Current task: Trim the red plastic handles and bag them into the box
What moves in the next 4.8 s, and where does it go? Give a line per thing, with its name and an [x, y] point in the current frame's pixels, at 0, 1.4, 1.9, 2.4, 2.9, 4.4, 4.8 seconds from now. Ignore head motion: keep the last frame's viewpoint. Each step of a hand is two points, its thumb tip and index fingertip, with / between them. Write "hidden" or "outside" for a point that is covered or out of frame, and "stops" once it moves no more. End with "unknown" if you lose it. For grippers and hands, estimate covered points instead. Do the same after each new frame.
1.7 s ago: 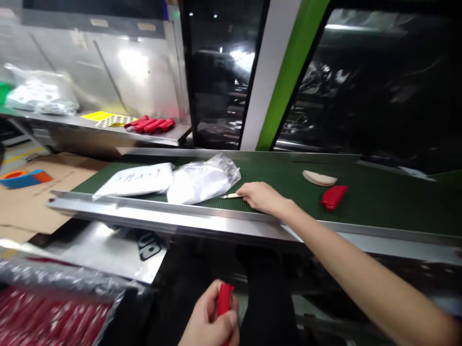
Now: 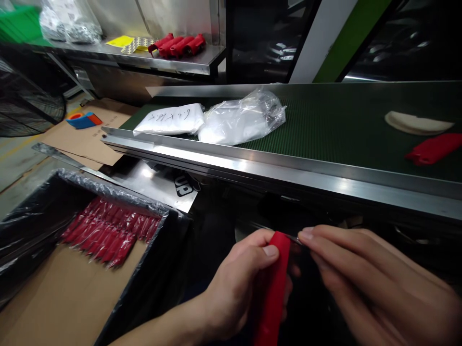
red plastic handle: [273, 288] [259, 258] [267, 280] [260, 291] [280, 295] [298, 172] [319, 141]
wooden-handled trimming knife: [299, 240] [311, 271] [322, 248] [314, 246] [310, 231] hidden hidden
left hand: [278, 245]/[288, 256] [275, 222]/[269, 222] [306, 270]/[284, 250] [300, 289]/[289, 267] [306, 314]/[301, 286] [336, 154]/[321, 155] unknown
right hand: [328, 261]/[302, 244] [333, 290]/[315, 269] [326, 267]/[305, 242] [334, 268]/[316, 246] [329, 261]/[315, 239] [321, 256]/[314, 242] unknown

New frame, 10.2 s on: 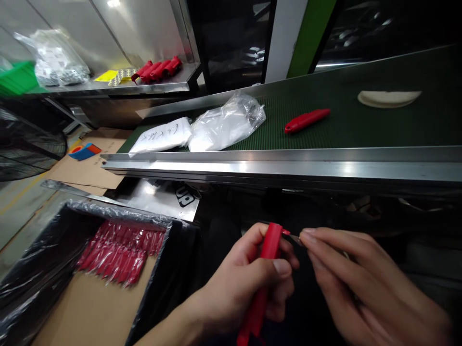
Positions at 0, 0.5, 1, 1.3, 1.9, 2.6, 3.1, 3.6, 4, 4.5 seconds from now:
red plastic handle: [261, 284] [261, 289] [254, 300] [254, 304] [256, 331] [257, 301] [235, 222] [230, 217] [231, 216] [215, 216]
wooden-handled trimming knife: [339, 252] [299, 235] [297, 248] [297, 250] [351, 239] [344, 255] [283, 281] [258, 258] [258, 255] [307, 208]
left hand: [293, 266]/[285, 251] [307, 309]/[299, 276] [266, 259]/[294, 265] [262, 253]/[309, 278] [272, 288]/[319, 328] [265, 251]/[297, 270] [225, 191]/[245, 185] [217, 189]/[236, 180] [218, 189]/[236, 181] [206, 191]/[221, 182]
right hand: [322, 262]/[303, 248] [321, 254]/[305, 236] [320, 265]/[302, 254] [319, 264]/[301, 251] [334, 260]/[325, 242] [305, 238]/[304, 242] [275, 279]/[256, 243] [263, 272]/[242, 261] [264, 267]/[244, 253] [294, 217]/[282, 202]

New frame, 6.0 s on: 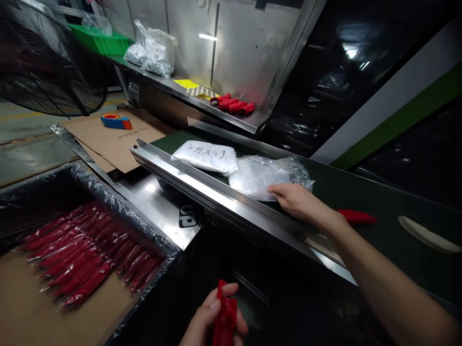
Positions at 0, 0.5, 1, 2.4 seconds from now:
red plastic handle: hidden hidden [237, 310] outside
small clear plastic bag: hidden [264, 188] [281, 188] [301, 313]
right hand: [271, 192]/[268, 189] [262, 190]/[265, 189] [291, 186]/[293, 197] outside

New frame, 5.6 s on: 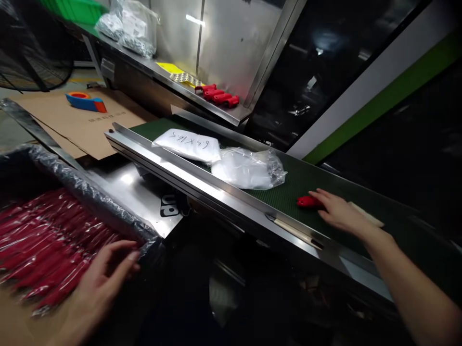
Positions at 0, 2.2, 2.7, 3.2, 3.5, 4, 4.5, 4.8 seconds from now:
red plastic handle: [315, 202] hidden hidden [224, 177] [245, 143] [245, 131] [276, 181] [269, 270]
small clear plastic bag: hidden hidden hidden hidden [239, 174] [250, 177] [269, 181] [274, 255]
right hand: [313, 202]/[311, 192] [243, 179]/[246, 178] [237, 180]/[239, 176] [242, 182]/[245, 179] [243, 180]/[247, 179] [255, 175]/[256, 176] [278, 179]/[274, 181] [272, 265]/[264, 267]

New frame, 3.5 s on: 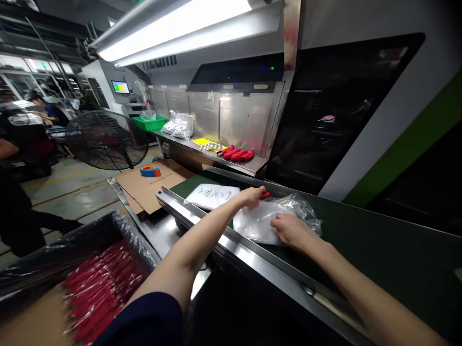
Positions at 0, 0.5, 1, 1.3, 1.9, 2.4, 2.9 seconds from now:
red plastic handle: [263, 195] [257, 187] [266, 249] outside outside outside outside
small clear plastic bag: [266, 225] [277, 229] [294, 240] outside outside outside outside
left hand: [267, 200]/[264, 195] [265, 191]/[261, 184] [291, 264]/[278, 245] outside outside outside outside
right hand: [271, 232]/[275, 230] [281, 227]/[285, 228] [303, 238]/[301, 239] outside outside outside outside

